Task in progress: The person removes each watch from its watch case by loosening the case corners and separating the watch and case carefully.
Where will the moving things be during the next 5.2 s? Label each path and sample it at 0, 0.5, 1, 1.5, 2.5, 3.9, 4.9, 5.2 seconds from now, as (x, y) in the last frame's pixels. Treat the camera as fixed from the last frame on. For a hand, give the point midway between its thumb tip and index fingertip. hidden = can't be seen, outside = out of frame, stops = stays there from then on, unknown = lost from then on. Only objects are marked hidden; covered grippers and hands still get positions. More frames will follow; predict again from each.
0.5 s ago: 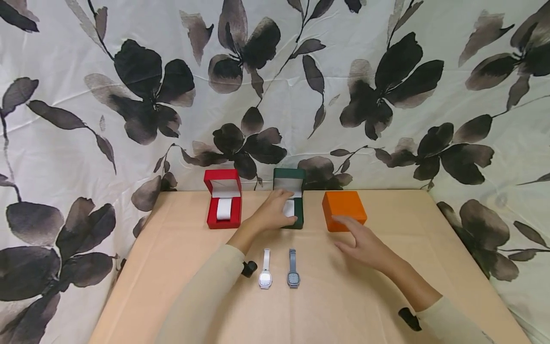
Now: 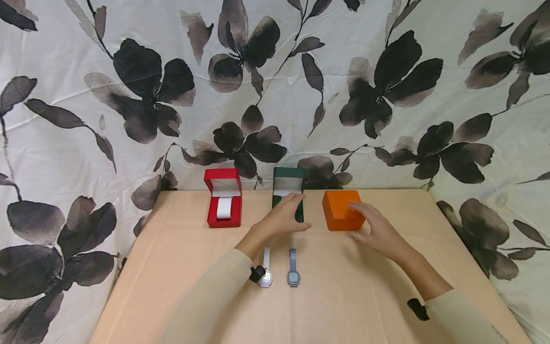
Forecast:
left hand: (315, 210) (328, 215) (336, 218) stops
right hand: (356, 221) (358, 211) (355, 209) (355, 210) (354, 209) (356, 209) (356, 205) (355, 202)

